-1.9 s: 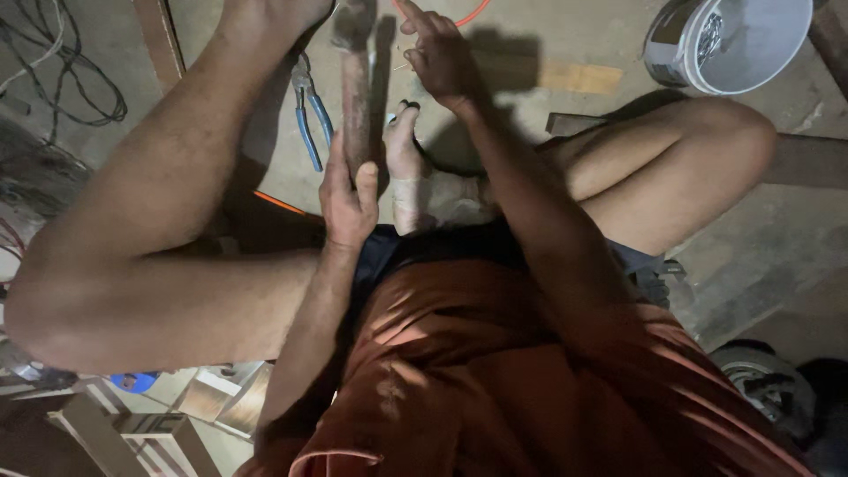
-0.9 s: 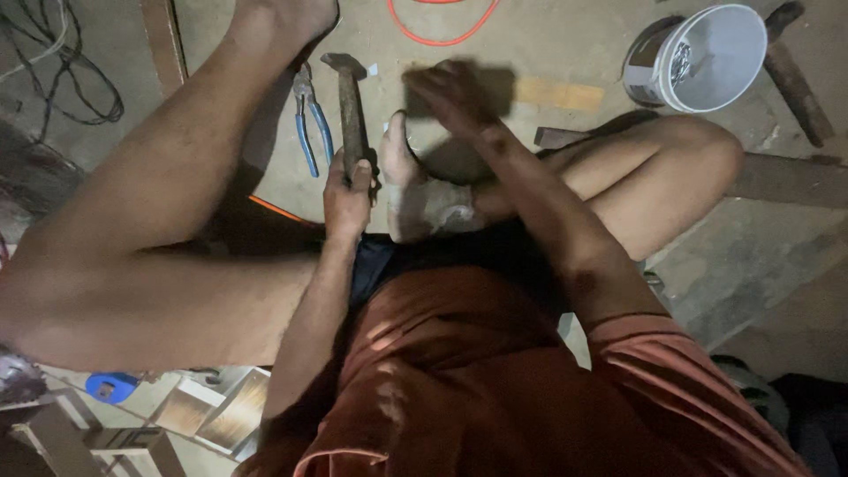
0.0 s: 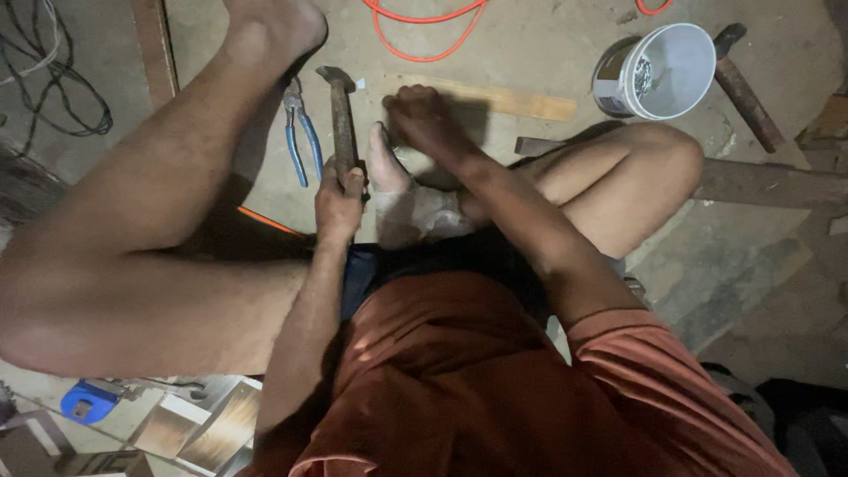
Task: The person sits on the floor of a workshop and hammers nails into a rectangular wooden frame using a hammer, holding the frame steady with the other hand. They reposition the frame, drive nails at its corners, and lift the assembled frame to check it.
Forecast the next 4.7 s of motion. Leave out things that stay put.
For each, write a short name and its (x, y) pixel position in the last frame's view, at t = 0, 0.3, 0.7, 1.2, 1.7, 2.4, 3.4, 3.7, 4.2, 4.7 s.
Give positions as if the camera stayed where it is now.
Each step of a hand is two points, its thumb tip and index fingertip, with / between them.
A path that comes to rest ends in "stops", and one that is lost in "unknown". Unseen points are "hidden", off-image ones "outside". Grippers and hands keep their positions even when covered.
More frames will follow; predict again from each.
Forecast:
small hammer with wooden handle: (343, 129) (342, 128) (331, 135) (335, 148) stops
light wooden slat: (484, 98) (484, 98) (484, 98) (484, 98) (484, 98) (484, 98) (455, 100) (452, 75) (454, 11) (461, 26)
small metal nail: hidden (396, 96) (392, 115) (387, 137) (385, 143) (385, 141) hidden hidden hidden hidden
left hand: (358, 171)/(347, 154) (359, 170)/(345, 153) (351, 170)/(331, 152) (386, 140)/(383, 123) (386, 145)/(390, 148) (385, 138)/(391, 145) (335, 126)/(337, 125) (352, 125)/(343, 115) (393, 126)/(379, 120) (337, 278)/(339, 247)
right hand: (387, 115)/(380, 99) (402, 105)/(397, 92) (401, 97)/(397, 96) (388, 134)/(380, 129) (380, 144)/(373, 132) (384, 133)/(378, 128) (405, 100)/(400, 66) (399, 48)/outside outside outside

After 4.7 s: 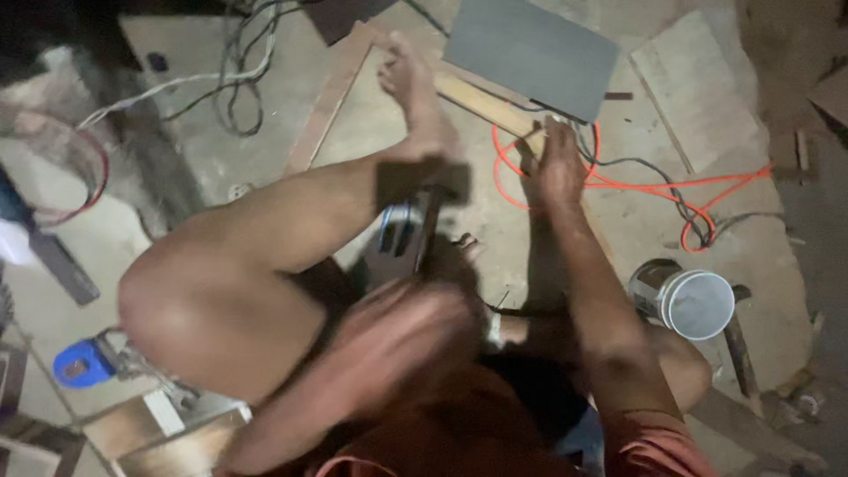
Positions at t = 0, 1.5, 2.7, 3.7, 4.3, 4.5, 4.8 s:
light wooden slat: (587, 205) (625, 288) (676, 377) (637, 321) (636, 338) stops
dark brown plywood strip: (333, 97) hidden (568, 256) (608, 289) (608, 310) stops
left hand: (413, 343)/(428, 318) (257, 66)/(245, 33) (559, 283)/(588, 240) (598, 318)/(627, 275) (593, 331)/(626, 288) stops
right hand: (527, 151)/(551, 116) (597, 292)/(646, 250) (573, 302)/(614, 261) (600, 319)/(641, 279) (593, 330)/(631, 299) stops

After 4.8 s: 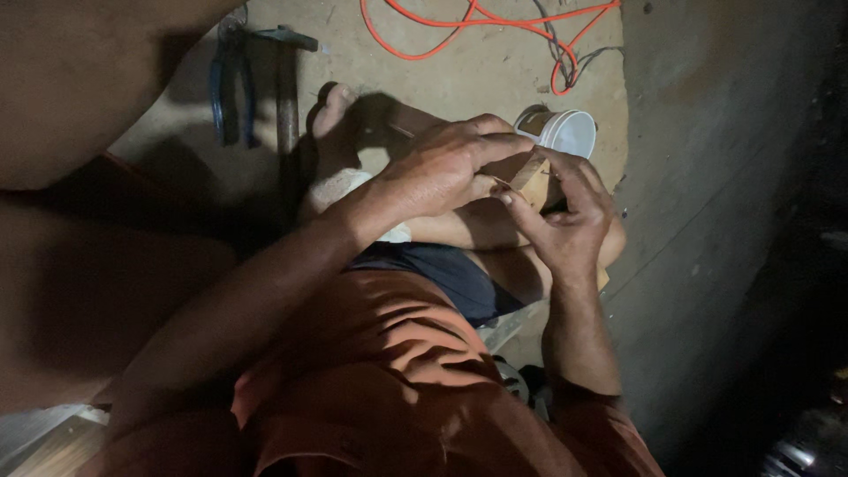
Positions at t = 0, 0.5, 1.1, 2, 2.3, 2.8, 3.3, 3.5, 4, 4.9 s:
small hammer with wooden handle: (286, 103) (286, 103) (286, 103) (286, 103) (286, 103) (286, 103) (256, 85) (266, 80) (374, 191) (405, 191)
light wooden slat: (537, 189) (538, 190) (537, 179) (531, 175) (531, 176) (521, 168) (573, 241) (563, 237) (541, 224) (534, 225)
dark brown plywood strip: (506, 167) (508, 166) (418, 121) (429, 124) (428, 124) (476, 140) (465, 135) hidden hidden hidden
left hand: (503, 196)/(531, 144) (508, 200)/(533, 144) (496, 181)/(524, 142) (486, 174)/(508, 150) (484, 173)/(505, 150) (412, 141)/(420, 107) (268, 124)/(239, 94) (270, 109)/(253, 91) (354, 281)/(340, 193) (346, 312)/(363, 197)
right hand: (504, 193)/(540, 148) (505, 192)/(540, 148) (507, 181)/(540, 140) (498, 179)/(533, 137) (495, 179)/(530, 137) (489, 171)/(523, 135) (468, 167)/(507, 123) (461, 159)/(499, 120) (443, 154)/(475, 101) (432, 155)/(470, 102)

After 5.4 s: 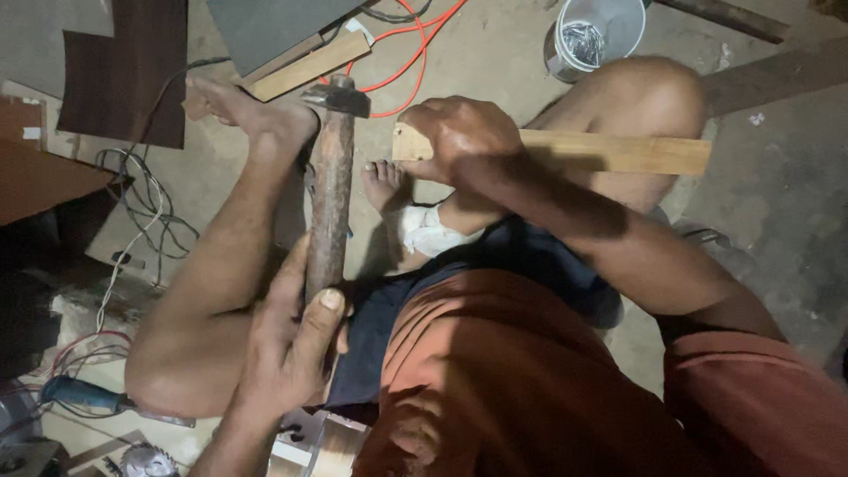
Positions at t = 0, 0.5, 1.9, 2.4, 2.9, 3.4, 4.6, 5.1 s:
small hammer with wooden handle: (329, 212) (310, 214) (403, 88) (415, 90) (373, 158) (267, 262) (343, 198) (367, 186)
light wooden slat: (556, 150) (557, 157) (493, 124) (489, 124) (578, 133) (574, 136) (571, 131) (595, 136)
dark brown plywood strip: hidden hidden (407, 150) (401, 154) (425, 131) hidden hidden (415, 137)
left hand: (327, 308)/(309, 246) (314, 306)/(297, 233) (470, 173)/(430, 119) (468, 175)/(426, 124) (391, 254)/(355, 201) (355, 308)/(340, 233) (360, 271)/(334, 218) (373, 222)/(366, 213)
right hand: (411, 169)/(409, 119) (403, 176)/(405, 126) (477, 145)/(470, 96) (474, 144)/(465, 96) (453, 148)/(435, 100) (421, 151)/(420, 107) (422, 151)/(419, 98) (453, 141)/(443, 86)

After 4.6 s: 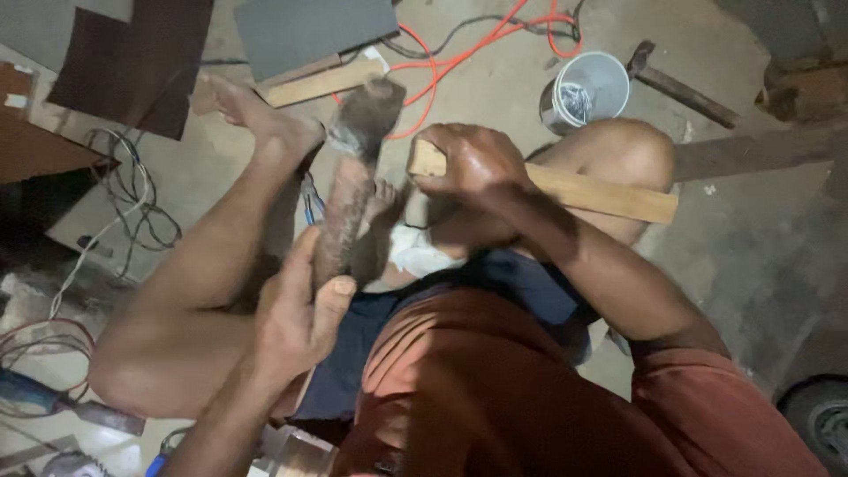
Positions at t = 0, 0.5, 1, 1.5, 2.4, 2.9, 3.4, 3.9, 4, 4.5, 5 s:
small hammer with wooden handle: (344, 212) (357, 206) (356, 232) (356, 232) (356, 232) (356, 232) (356, 232) hidden hidden hidden hidden
light wooden slat: (550, 183) (570, 190) (505, 158) (504, 160) (567, 194) (563, 190) (565, 191) (559, 188) (560, 189) (555, 190) (553, 191)
small metal nail: hidden hidden hidden hidden hidden hidden hidden (400, 169) (399, 170) (415, 147) (414, 149)
left hand: (351, 281)/(332, 230) (358, 241)/(352, 231) (461, 194)/(449, 162) (466, 185)/(460, 161) (352, 140)/(353, 141) (353, 135)/(352, 134) (353, 142)/(357, 148) (390, 166)/(390, 147) (396, 170)/(395, 150) (411, 156)/(406, 142) (411, 156)/(404, 147)
right hand: (418, 181)/(422, 135) (447, 176)/(445, 128) (487, 180)/(487, 135) (488, 179)/(487, 135) (457, 186)/(456, 138) (452, 180)/(447, 128) (449, 182)/(444, 128) (448, 179)/(434, 134) (448, 178)/(432, 133) (440, 170)/(426, 137) (438, 170)/(423, 140)

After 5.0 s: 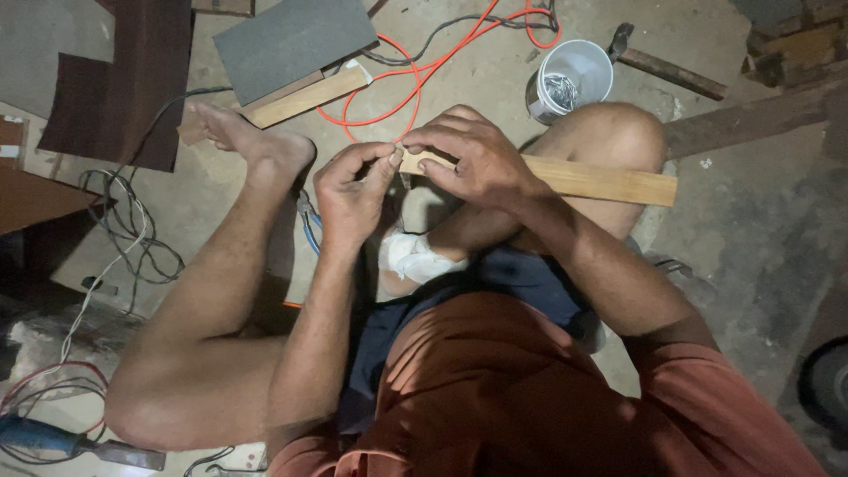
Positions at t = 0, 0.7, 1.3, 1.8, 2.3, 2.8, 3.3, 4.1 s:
small hammer with wooden handle: hidden hidden hidden (353, 225) (332, 234) (373, 244) (344, 239) (363, 234)
left hand: (396, 157)/(388, 149) (401, 159)/(399, 148) (379, 173)/(375, 149) (361, 245)/(348, 237) (343, 271)/(353, 262) (368, 324)/(356, 274) (353, 319)/(332, 272) (370, 309)/(354, 265)
right hand: (424, 168)/(406, 139) (422, 163)/(402, 130) (422, 155)/(399, 117) (414, 152)/(392, 110) (406, 160)/(383, 113) (397, 168)/(380, 117) (405, 165)/(381, 115) (417, 183)/(426, 142)

